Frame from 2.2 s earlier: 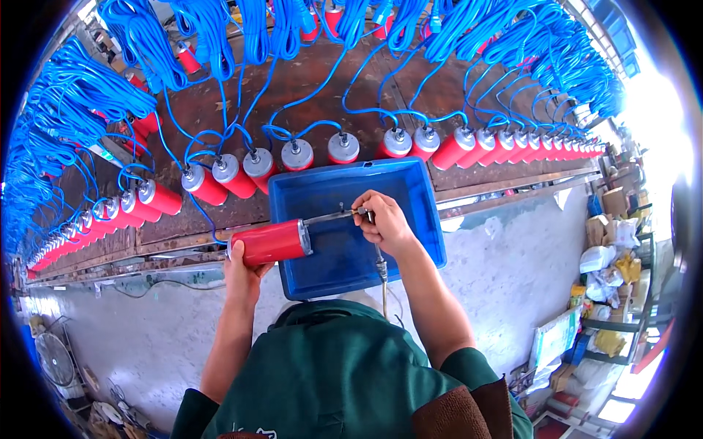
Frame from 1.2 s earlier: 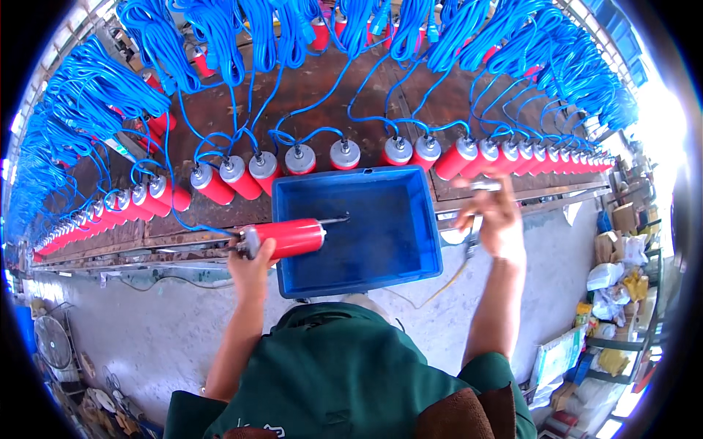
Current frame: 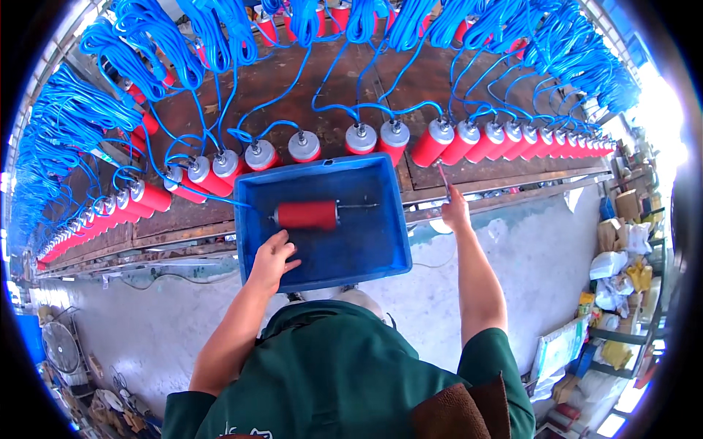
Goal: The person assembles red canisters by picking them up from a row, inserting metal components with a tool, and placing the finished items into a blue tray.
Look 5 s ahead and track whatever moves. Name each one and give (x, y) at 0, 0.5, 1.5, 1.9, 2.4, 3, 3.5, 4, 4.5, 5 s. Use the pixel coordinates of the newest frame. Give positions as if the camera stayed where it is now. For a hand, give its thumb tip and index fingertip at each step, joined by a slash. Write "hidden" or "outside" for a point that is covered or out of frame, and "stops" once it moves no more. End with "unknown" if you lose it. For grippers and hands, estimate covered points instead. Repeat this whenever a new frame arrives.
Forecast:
left hand: (291, 243)/(285, 231) (302, 261)/(300, 243) (297, 264)/(300, 252) (296, 264)/(299, 252) (298, 264)/(300, 252) (297, 264)/(300, 252) (294, 261)/(297, 250) (297, 261)/(299, 249) stops
right hand: (447, 203)/(449, 183) (443, 212)/(447, 197) (410, 229)/(412, 216) (409, 230)/(412, 218) (408, 230)/(410, 219) (407, 230)/(409, 220) (470, 425)/(419, 413) outside/(434, 431) (416, 434)/(434, 414) outside

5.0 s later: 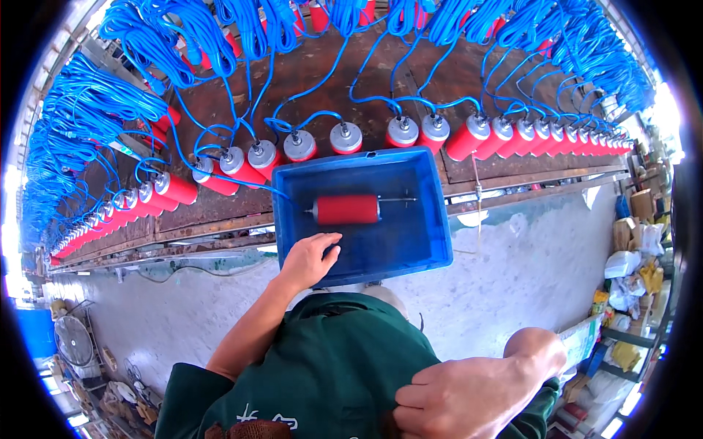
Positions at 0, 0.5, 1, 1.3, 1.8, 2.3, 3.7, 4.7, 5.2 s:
red canister with blue cable: (346, 210) (345, 209) (347, 207) (336, 213) (306, 217) (277, 230) stops
metal valve tube with cross handle: (398, 200) (398, 200) (394, 198) (392, 209) (363, 210) (335, 217) (338, 218) (330, 218) (329, 218)
left hand: (339, 249)/(340, 237) (348, 226)/(352, 206) (344, 226)/(360, 190) (330, 231)/(357, 194) (295, 238)/(330, 196) (282, 252)/(305, 208) stops
right hand: outside/(443, 435) (424, 401)/(430, 388) (463, 292)/(465, 285) (458, 274)/(458, 270) (376, 210)/(384, 197) (348, 223)/(341, 207) (353, 227)/(339, 198) (329, 224)/(334, 220) (328, 224)/(334, 215)

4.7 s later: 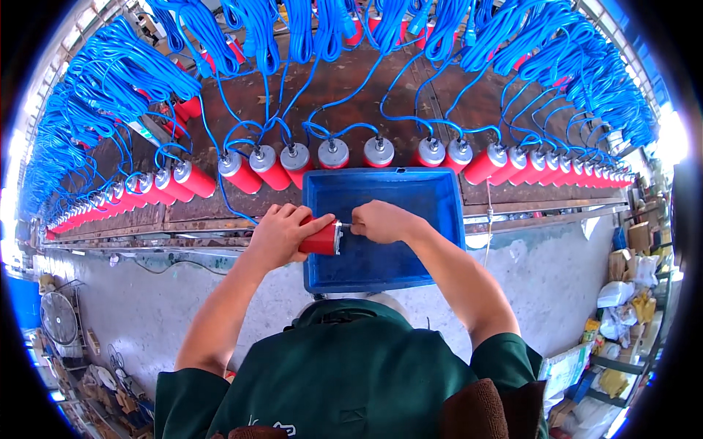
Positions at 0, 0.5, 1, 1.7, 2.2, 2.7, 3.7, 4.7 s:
red canister with blue cable: (304, 235) (304, 234) (307, 234) (310, 234) (309, 240) (220, 201) (222, 175) (216, 176)
metal valve tube with cross handle: (356, 226) (355, 226) (355, 227) (350, 228) (354, 246) (413, 259) (409, 284) (416, 282)
right hand: (354, 231)/(358, 228) (353, 231)/(358, 224) (355, 232)/(360, 226) (332, 237)/(338, 230) (337, 267)/(342, 225) (403, 258)/(406, 258) (403, 278)/(405, 277) (413, 279)/(413, 268)

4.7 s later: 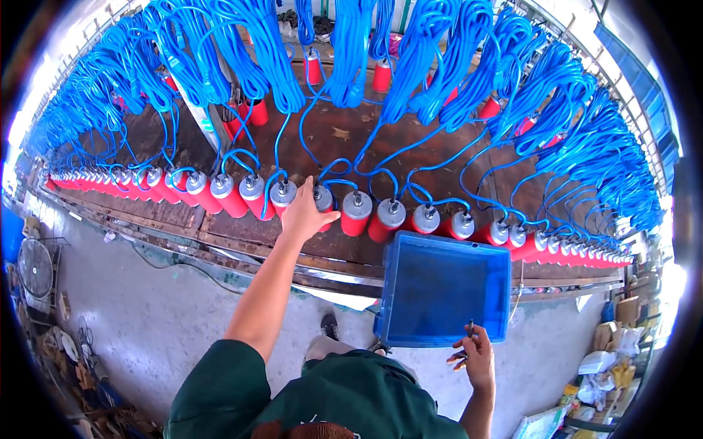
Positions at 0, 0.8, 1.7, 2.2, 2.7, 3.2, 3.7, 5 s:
red canister with blue cable: (321, 206) (338, 279) (367, 288) stops
metal valve tube with cross handle: (469, 341) (456, 321) (440, 298) (431, 310) (428, 309) (426, 308) (428, 310) (422, 309)
left hand: (335, 211)/(309, 174) (329, 275)/(305, 257) (342, 273)/(350, 273) (345, 274)/(350, 273) (340, 274)/(348, 273) (343, 274)/(353, 273) stops
right hand: (468, 339)/(467, 329) (461, 330)/(461, 318) (450, 306)/(447, 294) (444, 316)/(436, 306) (451, 300)/(444, 320) (447, 302)/(443, 320) (450, 306)/(446, 308) (431, 314)/(431, 315)

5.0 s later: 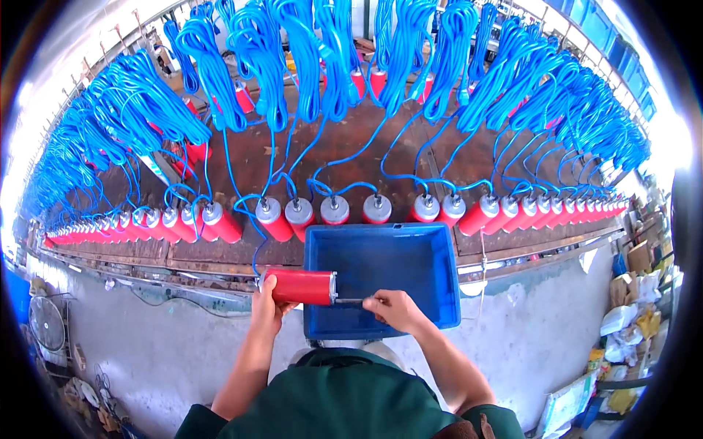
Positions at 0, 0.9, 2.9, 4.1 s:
metal air nozzle on hose: (483, 256) (483, 256) (484, 289) (397, 316)
right hand: (363, 305)/(371, 306) (367, 312)/(368, 291) (487, 287)/(504, 256) (392, 282)/(380, 286)

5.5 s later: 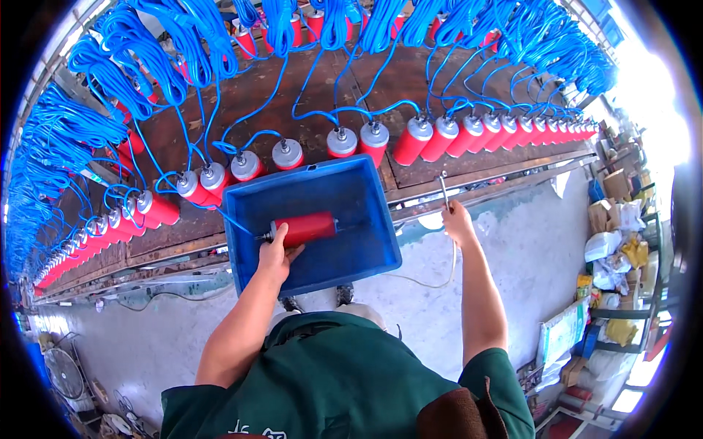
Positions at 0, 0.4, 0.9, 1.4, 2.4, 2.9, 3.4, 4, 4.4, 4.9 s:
red canister with blue cable: (303, 228) (299, 227) (303, 236) (302, 241) (304, 241) (304, 241) (314, 243) (313, 253) (313, 263) (314, 260)
metal valve tube with cross handle: (354, 226) (351, 222) (354, 243) (354, 243) (354, 243) hidden hidden hidden hidden hidden
metal air nozzle on hose: (447, 202) (436, 183) stops
left hand: (286, 221)/(285, 223) (283, 246)/(284, 239) (308, 262)/(303, 247) (308, 272)/(304, 256) (315, 276)/(310, 258) (320, 265)/(313, 246) (336, 265)/(327, 245) (341, 276)/(331, 262) (343, 286)/(335, 273) (328, 289)/(332, 281)
right hand: (443, 209)/(442, 210) (436, 196)/(435, 177) (436, 206)/(435, 196) (400, 233)/(400, 220) (399, 233)/(400, 220) (405, 234)/(403, 220) (410, 233)/(407, 218) (412, 232)/(410, 219) (413, 236)/(411, 223) (409, 231)/(405, 215)

